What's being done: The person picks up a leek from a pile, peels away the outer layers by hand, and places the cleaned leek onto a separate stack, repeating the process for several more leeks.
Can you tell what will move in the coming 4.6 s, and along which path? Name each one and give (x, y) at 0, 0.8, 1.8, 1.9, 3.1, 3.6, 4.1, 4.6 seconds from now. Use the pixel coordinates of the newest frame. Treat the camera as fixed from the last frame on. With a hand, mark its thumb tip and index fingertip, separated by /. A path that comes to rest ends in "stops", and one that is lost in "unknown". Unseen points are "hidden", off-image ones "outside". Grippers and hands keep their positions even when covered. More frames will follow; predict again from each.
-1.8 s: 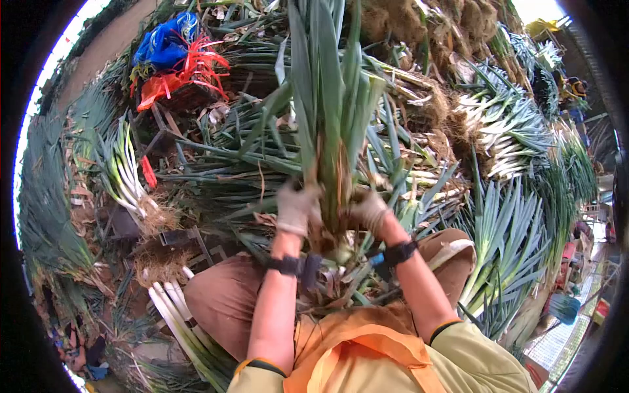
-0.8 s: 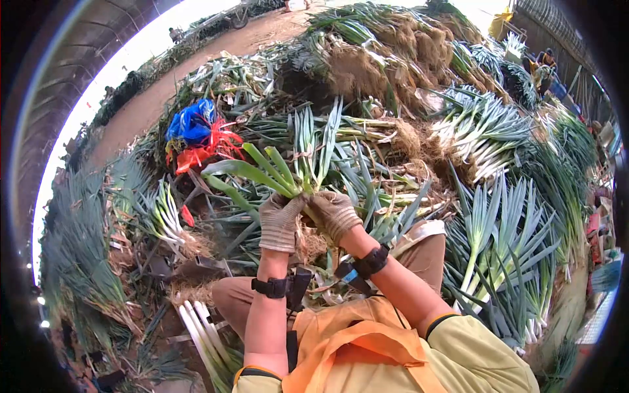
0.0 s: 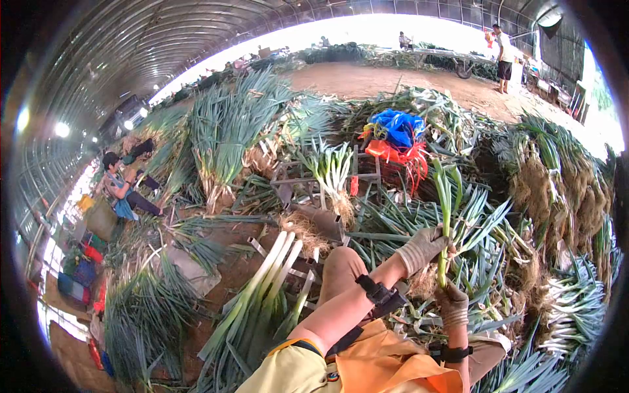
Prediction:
slender leek with pale green leaves: (445, 239) (443, 234) (452, 231) (432, 235) (439, 235) (438, 240) (429, 233) (425, 233)
left hand: (453, 236)/(453, 243) (444, 251)/(450, 246) (434, 253)/(438, 247) (436, 254)/(440, 249) (434, 264)/(437, 262) (432, 267)/(429, 272) (428, 264)/(433, 268) (435, 275)/(434, 272)
right hand: (436, 292)/(439, 281) (437, 292)/(443, 278) (450, 288)/(446, 285) (436, 292)/(443, 287) (448, 275)/(443, 274) (433, 289)/(429, 287) stops

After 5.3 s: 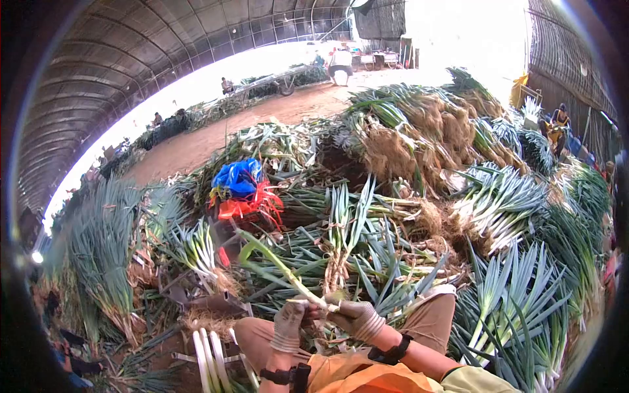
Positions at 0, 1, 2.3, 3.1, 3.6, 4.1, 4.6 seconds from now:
slender leek with pale green leaves: (292, 279) (235, 275) (326, 242) (313, 293) (329, 287) (312, 297) (259, 264)
left hand: (301, 306)/(309, 305) (229, 249)/(230, 249) (334, 281)/(334, 280) (324, 291)/(327, 298) (360, 325)/(356, 328) (307, 284)/(316, 286) (256, 238)/(258, 237)
right hand: (331, 317)/(327, 302) (365, 321)/(362, 307) (352, 321)/(342, 323) (344, 329)/(350, 330) (346, 324)/(349, 315) (336, 333)/(331, 326) (386, 348)/(375, 342)

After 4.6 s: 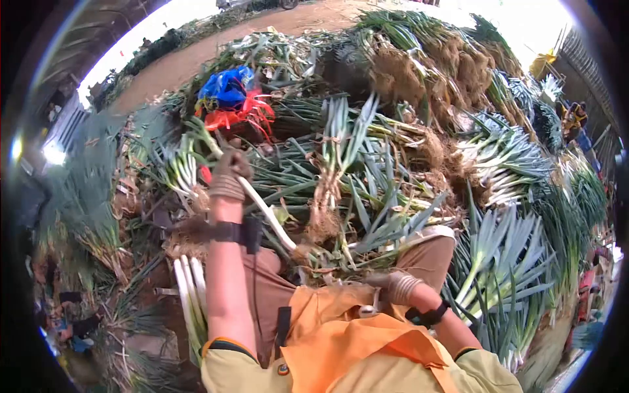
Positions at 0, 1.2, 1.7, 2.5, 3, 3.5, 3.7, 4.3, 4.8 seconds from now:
slender leek with pale green leaves: (239, 180) (280, 192) (179, 142) (183, 170) (183, 170) hidden hidden hidden hidden
thick leek with long green leaves: hidden hidden hidden (326, 156) (336, 171) (335, 193) (327, 196) (313, 178) (336, 192)
leek with brown outer skin: hidden hidden hidden (332, 155) (339, 148) (347, 161) (350, 167) stops
thin leek with brown outer skin: hidden hidden hidden hidden (330, 149) (334, 154) (335, 157) (340, 166) (340, 166)
left hand: (236, 148)/(239, 148) (295, 186)/(295, 182) (196, 155)/(197, 151) (179, 183)/(177, 180) (335, 226)/(339, 223) (331, 200)/(340, 205) (331, 188)/(338, 196) (320, 169)/(315, 168) (348, 175)/(343, 175)
right hand: (378, 291)/(367, 283) (330, 275)/(326, 262) (263, 207)/(260, 204) (330, 194)/(335, 202) (332, 200)/(331, 188) (332, 276)/(337, 269) (341, 276)/(344, 269) (337, 212)/(334, 210) (346, 236)/(350, 238)

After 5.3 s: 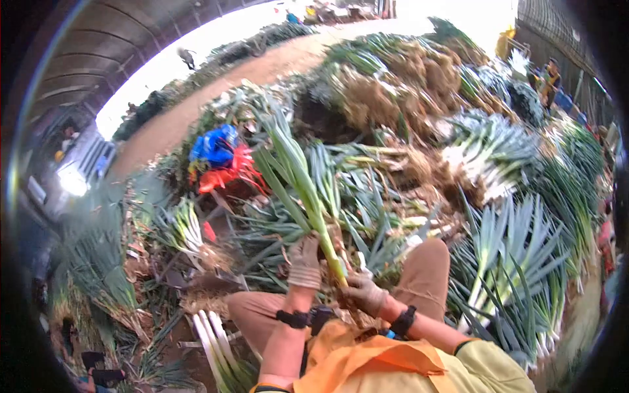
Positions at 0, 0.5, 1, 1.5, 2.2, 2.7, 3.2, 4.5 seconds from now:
thick leek with long green leaves: (317, 224) (301, 223) (301, 245) (286, 237) (294, 232) (305, 241) (268, 267) (203, 216)
left hand: (318, 239)/(321, 235) (308, 245)/(320, 246) (313, 270)/(317, 263) (291, 250)/(297, 255) (308, 256)/(310, 259) (340, 308)/(339, 307) (270, 279)/(281, 259) (177, 184)/(180, 183)
right hand: (340, 292)/(335, 287) (346, 295)/(336, 299) (336, 302)/(328, 302) (327, 302)/(333, 297) (333, 296)/(337, 292) (338, 298)/(335, 286) (330, 314)/(321, 301) (390, 313)/(384, 309)

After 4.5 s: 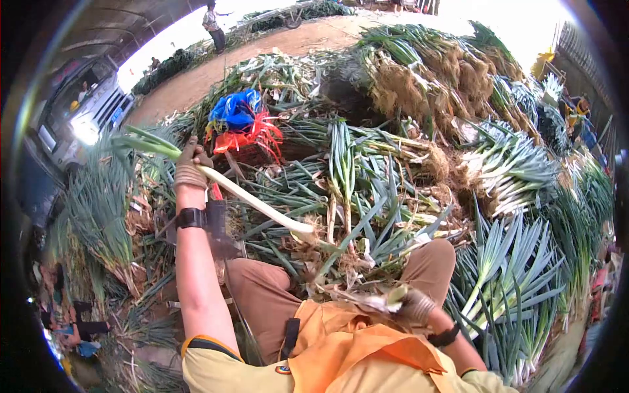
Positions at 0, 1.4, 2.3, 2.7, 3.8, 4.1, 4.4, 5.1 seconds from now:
thick leek with long green leaves: (214, 176) (278, 205) (314, 217) (316, 213) (312, 207) (327, 210) (326, 202) (348, 206)
left hand: (193, 139)/(196, 139) (274, 179)/(277, 180) (313, 190)/(311, 189) (316, 196)/(312, 190) (314, 202)/(314, 196) (328, 220)/(335, 214) (323, 219)/(335, 213) (334, 254)/(337, 251)
right hand: (387, 307)/(382, 301) (331, 269)/(331, 248) (343, 272)/(347, 267) (345, 266)/(348, 259) (412, 261)/(413, 252) (373, 236)/(369, 231) (347, 199)/(337, 193) (355, 210)/(346, 200)

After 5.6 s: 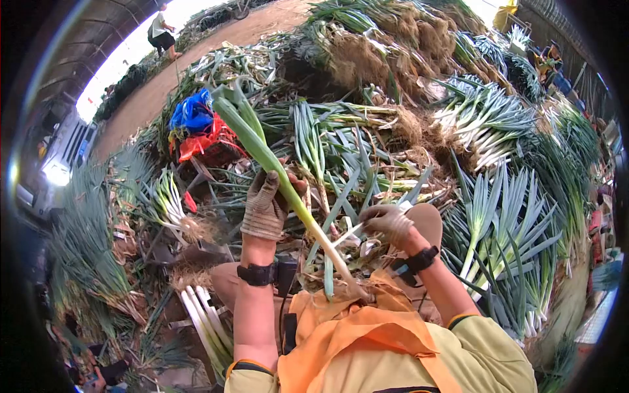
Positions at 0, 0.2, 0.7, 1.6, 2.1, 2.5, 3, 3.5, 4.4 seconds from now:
thick leek with long green leaves: (292, 197) (298, 207) (234, 197) (220, 210) (226, 194) (167, 183) (171, 204) stops
leek with brown outer skin: (319, 177) (319, 177) (319, 177) (319, 177) (319, 177) (319, 177) (319, 177) (307, 162) (259, 148)
left hand: (274, 175)/(282, 163) (278, 175)/(285, 165) (199, 157)/(214, 151) (188, 177)/(192, 178) (201, 176)/(205, 176) (169, 189)/(169, 184) (175, 222)/(178, 222) (182, 216)/(184, 217) (245, 125)/(255, 120)
right hand: (366, 223)/(361, 219) (378, 220)/(372, 209) (360, 278)/(362, 274) (333, 285)/(322, 275) (352, 270)/(349, 264) (220, 240)/(221, 239) (314, 223)/(313, 225) (306, 196)/(315, 202) (345, 243)/(340, 234)

